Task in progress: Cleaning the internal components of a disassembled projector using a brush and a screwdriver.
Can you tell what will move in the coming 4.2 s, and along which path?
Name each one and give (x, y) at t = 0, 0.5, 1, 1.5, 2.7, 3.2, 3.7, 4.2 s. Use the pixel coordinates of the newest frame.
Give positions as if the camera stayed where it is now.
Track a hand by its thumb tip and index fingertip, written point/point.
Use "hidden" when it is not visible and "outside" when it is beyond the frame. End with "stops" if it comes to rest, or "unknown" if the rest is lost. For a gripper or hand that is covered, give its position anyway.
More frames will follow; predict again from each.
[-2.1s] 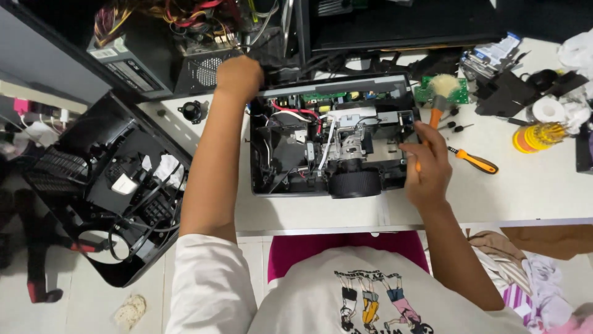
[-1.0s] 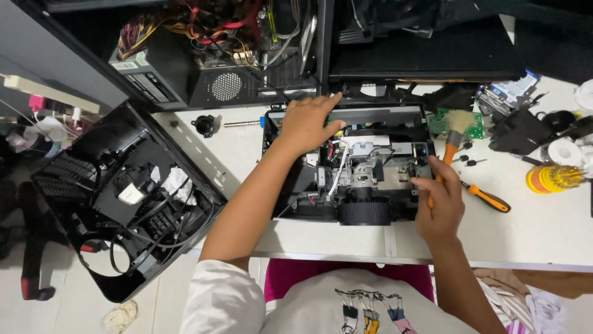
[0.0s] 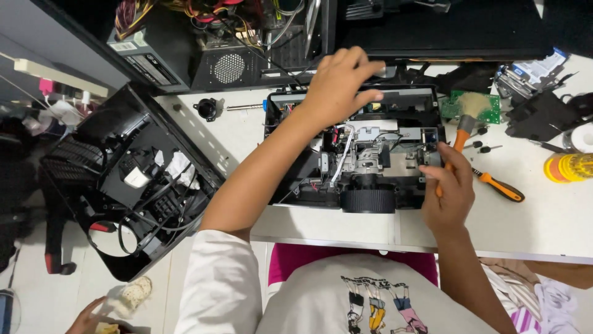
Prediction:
orange-handled brush: (460, 142) (458, 140) (458, 141) (457, 141) (441, 161) (443, 142) (441, 141) (468, 153)
left hand: (381, 97)/(383, 66) (382, 107)/(383, 84) (382, 107)/(384, 83) (382, 107)/(385, 84) (386, 110)/(385, 84) (388, 112)/(384, 84) stops
right hand: (436, 168)/(422, 168) (431, 167)/(421, 169) (431, 166)/(421, 169) (431, 165)/(420, 169) (433, 181)/(426, 178) (419, 172)/(415, 167) (409, 170)/(406, 169) (477, 185)/(477, 167)

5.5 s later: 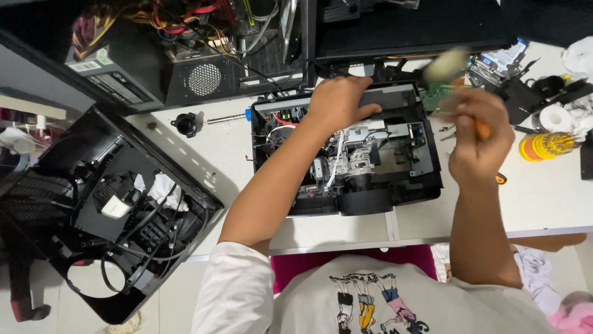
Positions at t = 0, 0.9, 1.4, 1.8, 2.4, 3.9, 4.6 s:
orange-handled brush: (466, 100) (424, 100) stops
right hand: (462, 115)/(462, 110) (407, 121)/(403, 117) (412, 118)/(406, 116) (409, 121)/(404, 119) stops

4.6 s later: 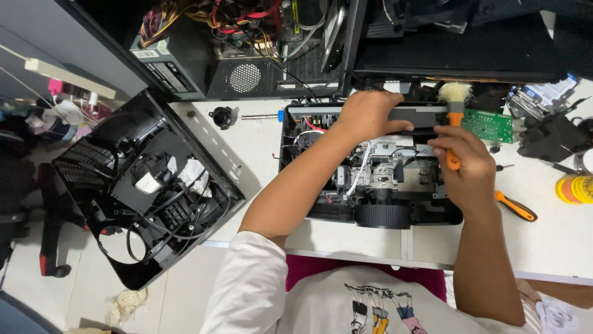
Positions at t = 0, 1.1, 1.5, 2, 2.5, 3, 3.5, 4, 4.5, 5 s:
orange-handled brush: (455, 125) (456, 128) (462, 145) (465, 145) (407, 172) (422, 157) (394, 188) (410, 159) (420, 157) (435, 162)
open black projector chassis: (370, 164) (371, 167) (377, 186) stops
left hand: (414, 128)/(395, 107) (383, 134)/(376, 100) (359, 147)/(376, 117) (373, 139)/(370, 117) (372, 129)/(371, 126) (370, 129)/(373, 124) stops
right hand: (437, 147)/(432, 141) (438, 148)/(433, 145) (445, 167)/(440, 164) (453, 163)/(444, 158) (406, 191)/(400, 188) (423, 150)/(425, 149) (384, 200)/(404, 190) (410, 160)/(438, 177) (431, 149)/(441, 169) (433, 177)/(434, 171)

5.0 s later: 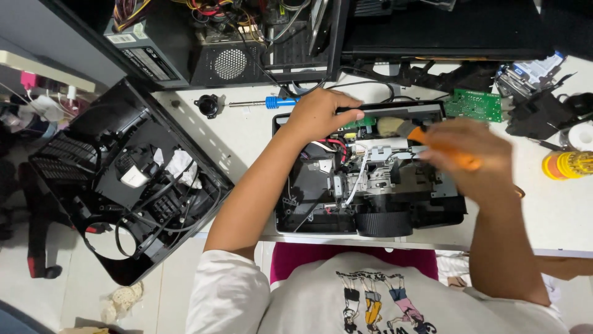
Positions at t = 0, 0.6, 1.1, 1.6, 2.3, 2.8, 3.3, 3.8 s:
orange-handled brush: (428, 140) (442, 141) (450, 127) (453, 132) (429, 124) (438, 121) (439, 129) (508, 124)
right hand: (426, 155)/(426, 149) (435, 130)/(442, 151) (440, 113)/(451, 140) (439, 125)/(445, 136) (406, 124)/(417, 129) (416, 113)/(422, 119) (419, 114)/(434, 123) (535, 126)/(508, 139)

